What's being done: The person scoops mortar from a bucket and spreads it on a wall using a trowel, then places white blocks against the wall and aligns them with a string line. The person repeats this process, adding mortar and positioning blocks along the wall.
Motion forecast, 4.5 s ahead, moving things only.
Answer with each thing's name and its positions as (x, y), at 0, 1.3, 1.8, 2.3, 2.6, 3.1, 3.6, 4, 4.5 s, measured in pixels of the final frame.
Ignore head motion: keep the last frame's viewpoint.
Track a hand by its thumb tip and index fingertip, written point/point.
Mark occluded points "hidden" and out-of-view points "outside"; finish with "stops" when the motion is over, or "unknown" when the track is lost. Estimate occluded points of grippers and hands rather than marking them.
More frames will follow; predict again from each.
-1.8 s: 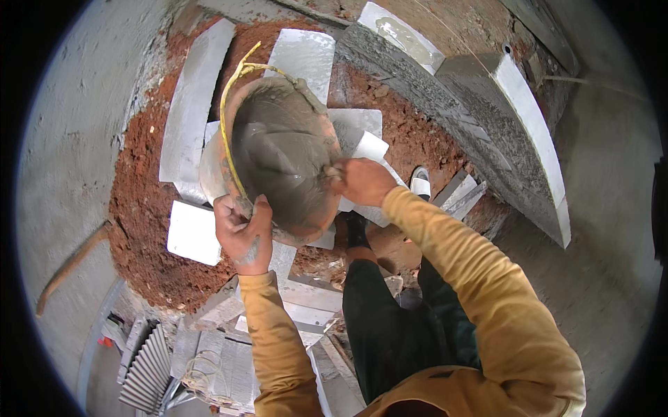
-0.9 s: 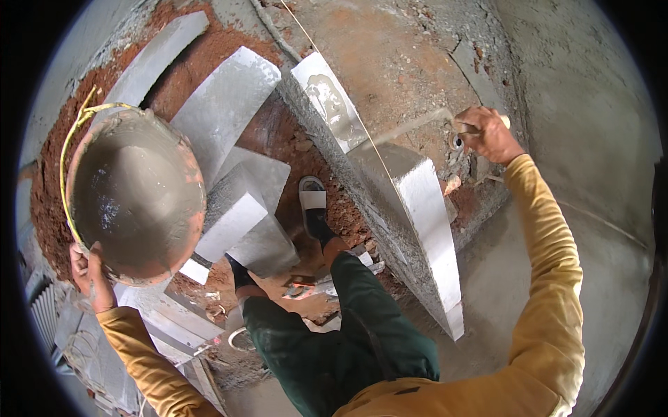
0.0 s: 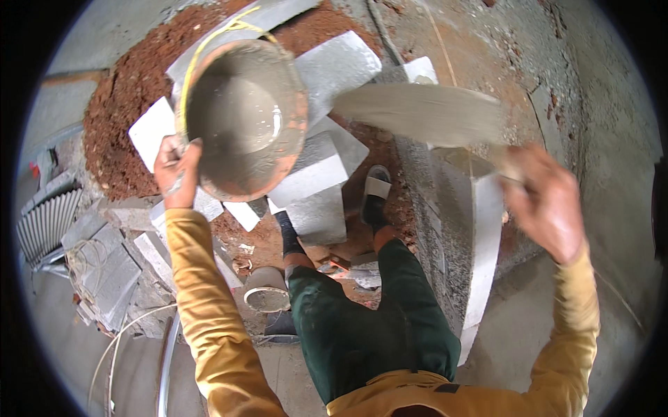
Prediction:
orange mortar bucket with yellow handle: (244, 120) (212, 126) (200, 130) (202, 128) (203, 128) (204, 128) (197, 130) (221, 120) (247, 111)
mortar trowel with wooden handle: (430, 117) (492, 104) (509, 168) (471, 135) (504, 163) (469, 111) (447, 82) (545, 94) (261, 113)
left hand: (196, 140)/(189, 144) (161, 146)/(156, 158) (152, 148)/(151, 156) (153, 147)/(151, 156) (152, 148)/(151, 156) (152, 146)/(151, 155) (145, 148)/(146, 150) (167, 139)/(163, 148) (193, 120)/(186, 125)
right hand: (515, 182)/(509, 160) (530, 148)/(523, 137) (547, 175)/(546, 164) (514, 138)/(506, 127) (546, 177)/(541, 161) (513, 138)/(509, 129) (480, 109)/(479, 113) (572, 163)/(569, 157) (285, 128)/(296, 125)

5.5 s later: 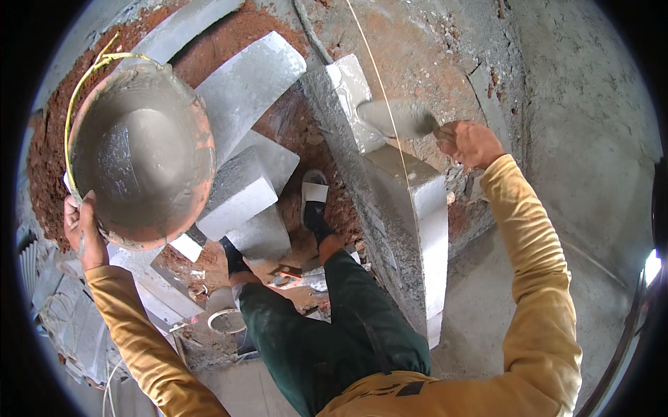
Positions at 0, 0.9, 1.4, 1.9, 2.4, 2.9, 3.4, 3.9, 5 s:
orange mortar bucket with yellow handle: (142, 154) (100, 233) (158, 311) (202, 299) stops
mortar trowel with wooden handle: (402, 119) (168, 171) (173, 303) (192, 293) (201, 293) stops
square white concrete block: (236, 195) (236, 195) (236, 195) (236, 195) (236, 195) (245, 193) (276, 292) (580, 106) (381, 105)
left hand: (87, 195)/(85, 206) (108, 272)/(109, 280) (181, 333)/(182, 332) (227, 315)/(236, 316) (240, 308)/(247, 306) (206, 208)/(223, 204) (252, 360)/(238, 316) (258, 254)/(222, 206) (263, 290)/(252, 288)
right hand: (445, 142)/(449, 135) (222, 249)/(234, 220) (189, 323)/(194, 308) (205, 306)/(210, 294) (193, 286)/(193, 281) (271, 170)/(283, 172) (307, 272)/(311, 251) unknown

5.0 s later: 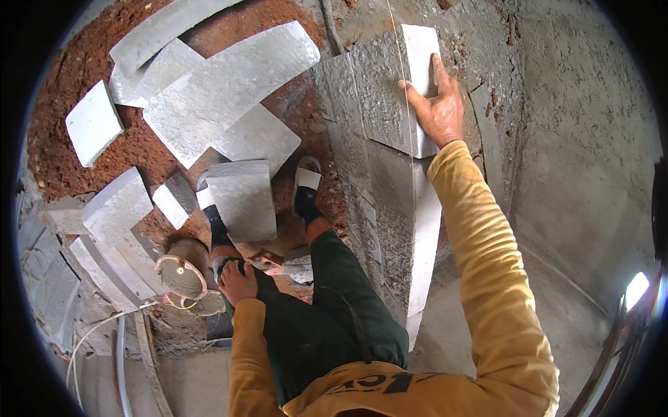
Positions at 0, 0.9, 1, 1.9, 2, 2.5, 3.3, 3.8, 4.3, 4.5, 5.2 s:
left hand: (246, 265)/(235, 263) (248, 265)/(236, 262) (247, 258)/(236, 256) (397, 47)/(364, 29) (399, 46)/(365, 28) (403, 61)/(364, 32) (401, 62)/(363, 31) (405, 62)/(362, 33) (409, 60)/(367, 33) (409, 60)/(364, 33) (184, 267)/(178, 261)
right hand: (401, 85)/(442, 56) (428, 91)/(444, 76) (450, 111)/(453, 97) (420, 149)/(435, 131) (420, 150)/(433, 132) (418, 153)/(432, 132) (418, 152)/(432, 131) (418, 151)/(430, 132) (420, 164)/(432, 146) (424, 158)/(440, 137) (404, 121)/(419, 103)

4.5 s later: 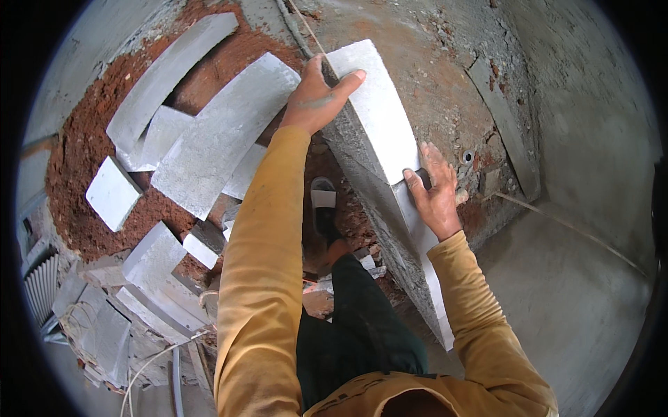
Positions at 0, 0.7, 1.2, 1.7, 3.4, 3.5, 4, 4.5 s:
square white concrete block: (367, 113) (350, 106) (362, 121) stops
left hand: (361, 78)/(315, 59) (220, 303)/(215, 297) (186, 338)/(189, 339) (137, 299)/(140, 298) (117, 277)/(120, 282) (115, 275)/(117, 281) (133, 284)/(133, 281) (184, 307)/(179, 310)
right hand: (407, 173)/(423, 145) (377, 141)/(389, 117) (360, 327)/(377, 320) (347, 354)/(350, 346) (309, 365)/(309, 361) (307, 364)/(308, 360) (316, 369)/(313, 367) (333, 376)/(327, 374)

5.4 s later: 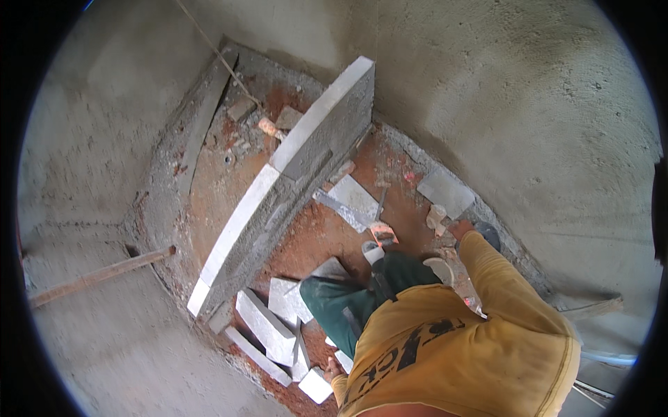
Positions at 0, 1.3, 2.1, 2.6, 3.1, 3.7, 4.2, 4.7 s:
rusty hammer with gray handle: (382, 194) (382, 194) (382, 194) (382, 194) (383, 193) (417, 199) (419, 172) (420, 151)
left hand: (330, 357)/(335, 362) (293, 301)/(293, 304) (366, 197)/(363, 197) (365, 199)/(364, 200) (372, 201)/(369, 200) (366, 185)/(369, 183) (348, 75)/(349, 72) (355, 57)/(354, 57)
right hand: (447, 233)/(454, 226) (436, 261)/(439, 263) (380, 232)/(380, 233) (387, 229)/(386, 230) (374, 216)/(381, 218) (413, 223)/(415, 229) (414, 199)/(418, 206) (423, 175)/(427, 178)

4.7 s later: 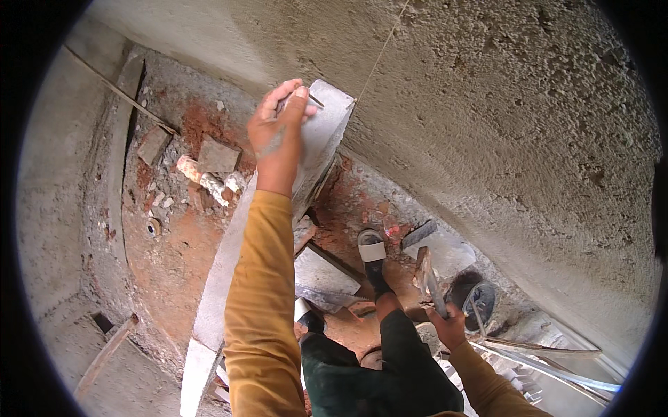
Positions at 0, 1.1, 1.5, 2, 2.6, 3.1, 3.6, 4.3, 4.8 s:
rusty hammer with gray handle: (431, 283) (412, 230) (364, 189) (338, 149) (336, 160) (339, 161) (333, 191) (331, 193) (334, 143)
left hand: (302, 92)/(299, 86) (318, 107)/(316, 101) (321, 110)/(320, 101) (325, 118)/(320, 103) (325, 120)/(319, 105) (326, 117)/(321, 100) (288, 134)/(276, 115) (293, 153)/(270, 136) (297, 154)/(275, 138)
right hand: (429, 312)/(433, 313) (429, 264)/(439, 247) (406, 234)/(420, 213) (384, 188)/(405, 177) (384, 188)/(404, 174) (387, 193)/(406, 180) (380, 201)/(404, 185) (374, 185)/(403, 179) (372, 182)/(400, 174)

